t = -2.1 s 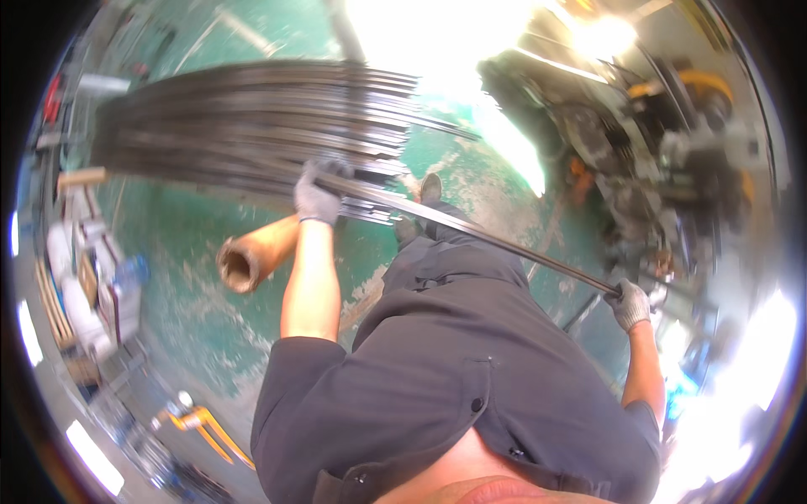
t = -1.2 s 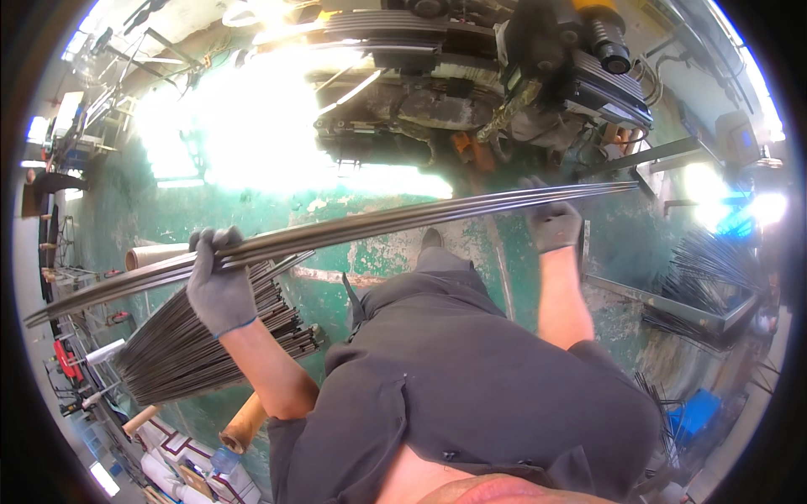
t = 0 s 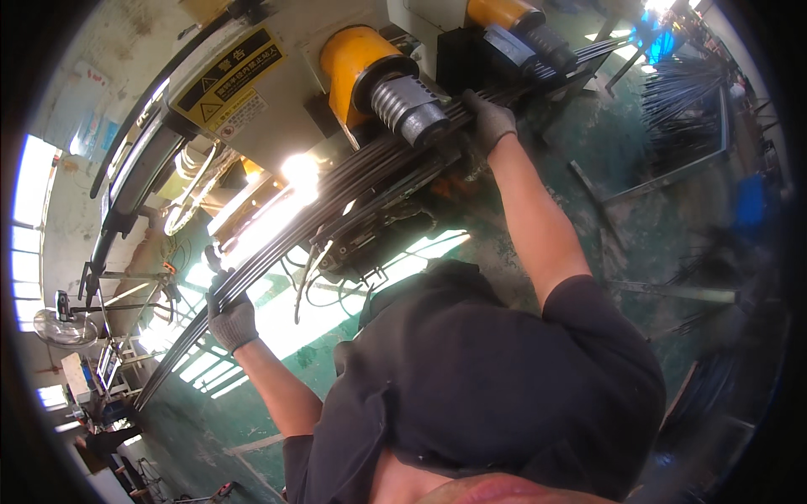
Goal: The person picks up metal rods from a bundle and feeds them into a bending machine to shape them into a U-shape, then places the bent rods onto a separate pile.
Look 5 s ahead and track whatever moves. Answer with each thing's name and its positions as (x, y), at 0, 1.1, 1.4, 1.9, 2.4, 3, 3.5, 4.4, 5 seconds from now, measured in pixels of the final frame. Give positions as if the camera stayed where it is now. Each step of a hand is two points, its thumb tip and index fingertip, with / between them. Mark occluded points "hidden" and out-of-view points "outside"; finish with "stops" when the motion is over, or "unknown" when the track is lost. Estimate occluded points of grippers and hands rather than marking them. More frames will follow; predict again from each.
bunch of long metal rods: (372, 161) (370, 182) (362, 188) (337, 203) (279, 249) (283, 256) (349, 214) (449, 161) (435, 113)
left hand: (210, 289)/(212, 278) (275, 240)/(272, 234) (238, 264)/(238, 252) (202, 310)/(207, 294) (159, 375)/(161, 363) (156, 365)/(158, 354) (176, 367)/(178, 353) (354, 255)/(349, 255) (328, 262)/(325, 263)
right hand: (470, 90)/(463, 95) (438, 104)/(431, 111) (471, 93)/(465, 98) (499, 106)/(500, 97) (502, 236)/(498, 252) (500, 237)/(500, 246) (488, 229)/(490, 237) (506, 212)/(509, 214) (489, 98)/(478, 98)

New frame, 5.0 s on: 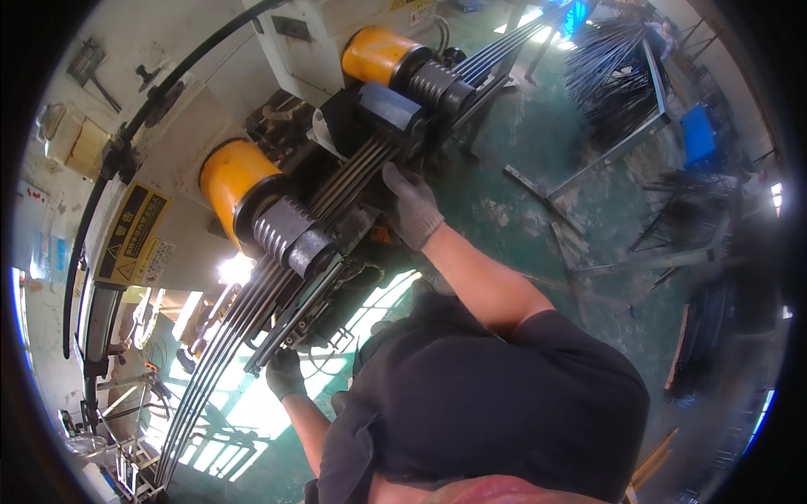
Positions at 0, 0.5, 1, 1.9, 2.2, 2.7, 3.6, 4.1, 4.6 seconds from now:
bunch of long metal rods: (349, 180) (320, 190) (317, 198) (300, 193) (306, 193) (302, 200) (313, 206) (325, 211) (322, 218)
left hand: (289, 354)/(287, 354) (208, 375)/(202, 378) (106, 378)/(106, 365) (95, 84)/(89, 66) (105, 79)/(97, 58) (96, 54)/(102, 44) unknown
right hand: (391, 167)/(381, 167) (357, 135)/(351, 140) (352, 138)/(349, 144) (343, 137)/(336, 146) (346, 137)/(341, 147) (346, 139)/(341, 149) (343, 155)/(337, 159) (351, 161)/(347, 163) (350, 165)/(346, 162)

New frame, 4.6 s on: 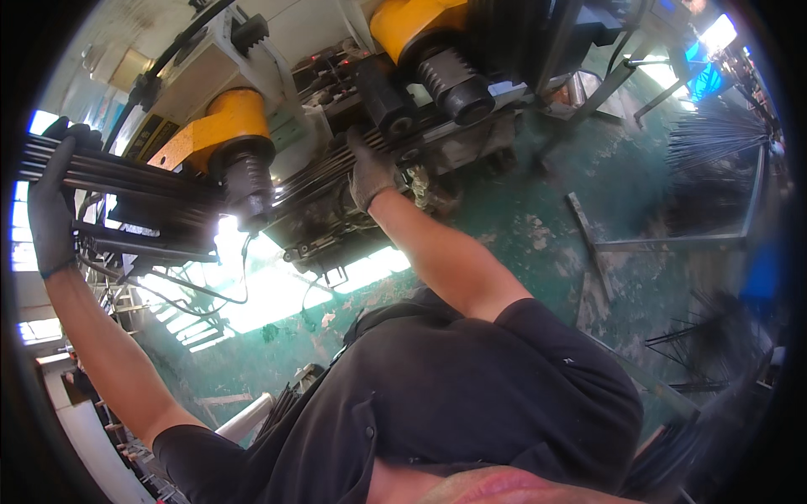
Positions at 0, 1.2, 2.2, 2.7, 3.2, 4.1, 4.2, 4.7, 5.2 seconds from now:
bunch of long metal rods: (328, 170) (560, 405) hidden hidden hidden hidden hidden hidden hidden
left hand: (66, 145)/(76, 125) (418, 328)/(427, 320) (574, 397)/(569, 383) (365, 500)/(357, 501) outside outside stops
right hand: (351, 134)/(355, 128) (667, 401)/(658, 400) (700, 409)/(701, 415) (564, 351)/(565, 345) (400, 390)/(396, 374) (298, 415)/(278, 396) (298, 422)/(274, 405) (304, 419)/(304, 415) (309, 415)/(311, 410)

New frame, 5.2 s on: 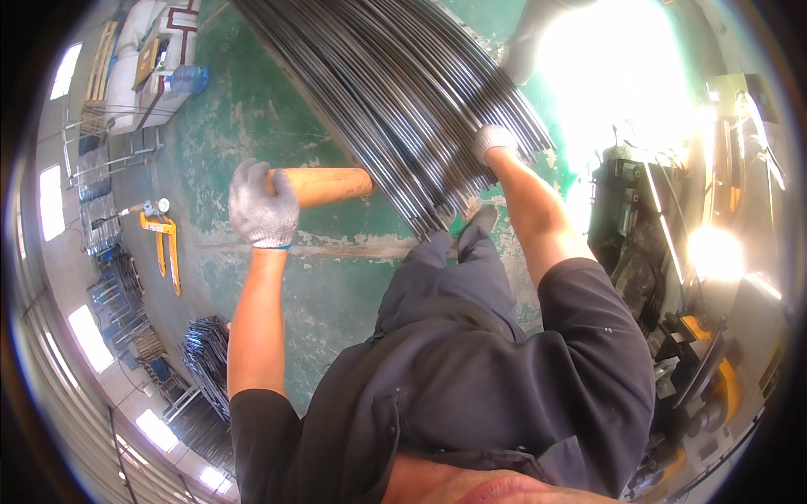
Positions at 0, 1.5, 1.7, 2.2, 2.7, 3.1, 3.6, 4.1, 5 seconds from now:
bunch of long metal rods: hidden (440, 205) (440, 229) (547, 367) (648, 419) (682, 409) (703, 371) (701, 364) (705, 352)
left hand: (276, 175)/(267, 170) (410, 149)/(422, 160) (417, 146)/(423, 156) (546, 220)/(561, 226) (733, 370)/(735, 369) (772, 307)/(772, 309) (770, 262)/(770, 260) (747, 234)/(743, 234) (746, 224)/(745, 227)
right hand: (481, 141)/(485, 141) (529, 421)/(536, 423) (515, 396)/(519, 402) (552, 442)/(553, 443) (595, 449)/(598, 449) (629, 446)/(636, 440) (658, 422)/(662, 420) (669, 428)/(669, 426) (682, 417)/(679, 411)

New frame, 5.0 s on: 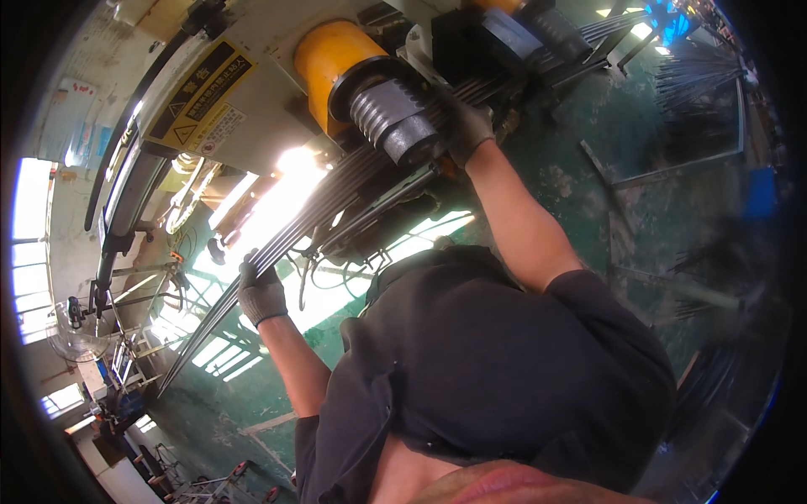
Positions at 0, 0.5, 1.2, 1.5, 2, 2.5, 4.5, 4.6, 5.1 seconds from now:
bunch of long metal rods: (359, 170) (368, 166) (356, 179) (354, 182) (322, 210) (218, 304) (454, 134) (454, 134) (445, 98)
left hand: (243, 266)/(245, 256) (231, 268)/(232, 259) (230, 269)/(229, 261) (265, 247)/(261, 238) (222, 298)/(227, 279) (178, 372)/(179, 358) (354, 234)/(358, 229) (353, 235)/(356, 230) (321, 259)/(327, 252)
right hand: (446, 86)/(445, 88) (472, 75)/(470, 80) (471, 79)/(468, 80) (451, 90)/(447, 90) (483, 66)/(477, 80) (514, 165)/(509, 178) (510, 172)/(510, 174) (508, 172)/(507, 173) (482, 89)/(466, 83)

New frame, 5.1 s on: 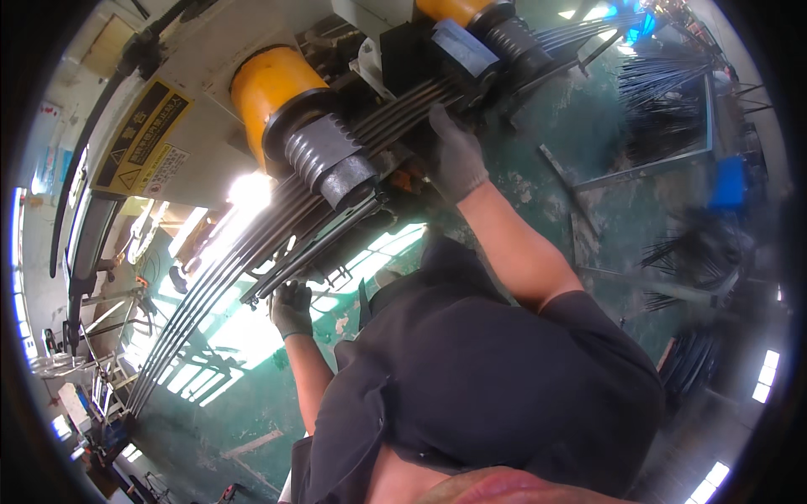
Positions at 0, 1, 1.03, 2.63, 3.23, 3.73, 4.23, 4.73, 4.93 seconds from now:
bunch of long metal rods: (397, 117) (386, 121) (386, 124) (382, 128) (381, 127) (381, 136) (375, 141) (377, 141) (382, 145)
left hand: (278, 288)/(284, 279) (111, 281)/(97, 262) (104, 280)/(91, 260) unknown
right hand: (437, 108)/(419, 101) (412, 74)/(401, 85) (411, 74)/(399, 83) (410, 76)/(400, 80) (406, 77)/(398, 82) (404, 95)/(398, 91) (396, 104)/(393, 101) (402, 106)/(400, 104) (412, 106)/(411, 105)

